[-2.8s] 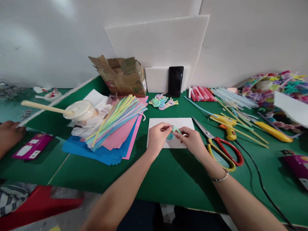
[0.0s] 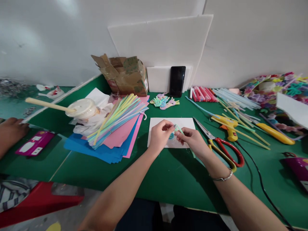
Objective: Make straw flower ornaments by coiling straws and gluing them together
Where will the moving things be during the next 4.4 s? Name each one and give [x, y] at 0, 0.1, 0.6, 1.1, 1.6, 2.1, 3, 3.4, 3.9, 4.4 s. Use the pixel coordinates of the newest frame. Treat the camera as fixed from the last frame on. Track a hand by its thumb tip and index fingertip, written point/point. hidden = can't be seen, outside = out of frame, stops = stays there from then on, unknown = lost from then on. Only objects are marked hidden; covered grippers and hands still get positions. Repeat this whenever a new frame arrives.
left hand: [174, 126]/[173, 128] [174, 126]/[173, 128] [174, 125]/[175, 126] [179, 127]/[181, 128] [183, 131]/[180, 133] [176, 128]/[176, 128] [175, 129]/[178, 130] [175, 133]/[178, 136] [175, 131]/[178, 133] [175, 136]/[178, 139]
right hand: [175, 132]/[178, 138] [175, 132]/[178, 139] [175, 132]/[178, 138] [178, 132]/[177, 138] [178, 138]/[180, 145] [179, 130]/[178, 136] [179, 128]/[179, 133] [181, 129]/[180, 132] [185, 129]/[178, 129] [182, 133]/[182, 136]

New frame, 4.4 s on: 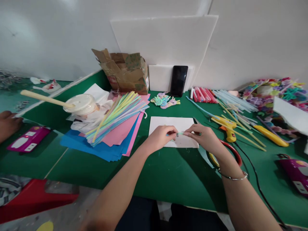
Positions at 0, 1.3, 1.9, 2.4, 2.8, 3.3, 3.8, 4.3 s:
light green fuzzy pipe cleaner: [180, 133] [175, 126] [176, 127] [176, 127] [177, 130] stops
left hand: [176, 135]/[178, 138] [171, 123]/[174, 126] [178, 124]/[175, 124] [177, 124]/[174, 123] [178, 125]/[176, 125] [175, 126]/[177, 126] [175, 128]/[178, 123] [177, 129]/[178, 129]
right hand: [183, 132]/[183, 135] [177, 130]/[177, 132] [179, 131]/[177, 131] [177, 131]/[175, 130] [175, 131]/[173, 132] [176, 132]/[174, 134] [176, 131]/[175, 132] [181, 126]/[180, 125]

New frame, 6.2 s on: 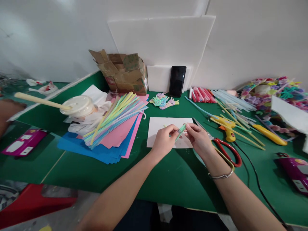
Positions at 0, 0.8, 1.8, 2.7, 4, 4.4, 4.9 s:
left hand: [179, 131]/[180, 135] [181, 131]/[184, 133] [178, 131]/[179, 127] [177, 131]/[181, 130] [181, 136]/[181, 140] [181, 136]/[182, 133] [181, 134]/[180, 128]
right hand: [186, 126]/[185, 125] [187, 124]/[186, 125] [188, 123]/[187, 125] [189, 123]/[188, 124] [180, 129]/[182, 131] [182, 127]/[182, 129] [179, 130]/[176, 134]

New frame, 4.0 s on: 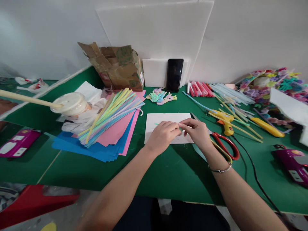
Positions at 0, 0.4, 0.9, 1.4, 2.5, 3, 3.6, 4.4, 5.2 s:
light green fuzzy pipe cleaner: [181, 128] [181, 129] [176, 128] [175, 126] [174, 127] [177, 124] [176, 124] [177, 122] [178, 121]
left hand: [178, 132]/[179, 136] [179, 132]/[180, 129] [179, 129]/[178, 123] [177, 128]/[174, 125] [178, 129]/[173, 129] [175, 125]/[174, 125] [176, 126]/[178, 124] [175, 125]/[176, 121] [172, 122]/[175, 121]
right hand: [177, 124]/[179, 126] [179, 122]/[179, 124] [176, 125]/[173, 130] [176, 126]/[176, 134] [177, 127]/[172, 117] [178, 127]/[177, 123] [180, 124]/[180, 123] [183, 121]/[183, 121] [182, 121]/[182, 120]

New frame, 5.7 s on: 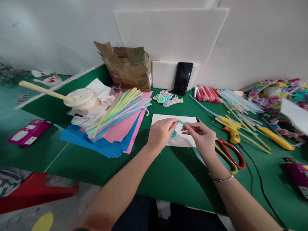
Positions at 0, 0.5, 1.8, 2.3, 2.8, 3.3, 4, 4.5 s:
light green fuzzy pipe cleaner: [181, 123] [182, 124] [181, 127] [183, 127] [182, 128] [180, 132] stops
left hand: [176, 123]/[177, 122] [175, 121]/[179, 121] [178, 125]/[182, 125] [179, 126]/[183, 125] [178, 127]/[183, 127] [175, 129]/[177, 134] stops
right hand: [185, 126]/[185, 125] [182, 128]/[185, 126] [180, 131]/[182, 127] [182, 129]/[182, 128] [182, 130]/[183, 127] [182, 134]/[182, 131] [180, 134]/[182, 133] [179, 137]/[179, 135]

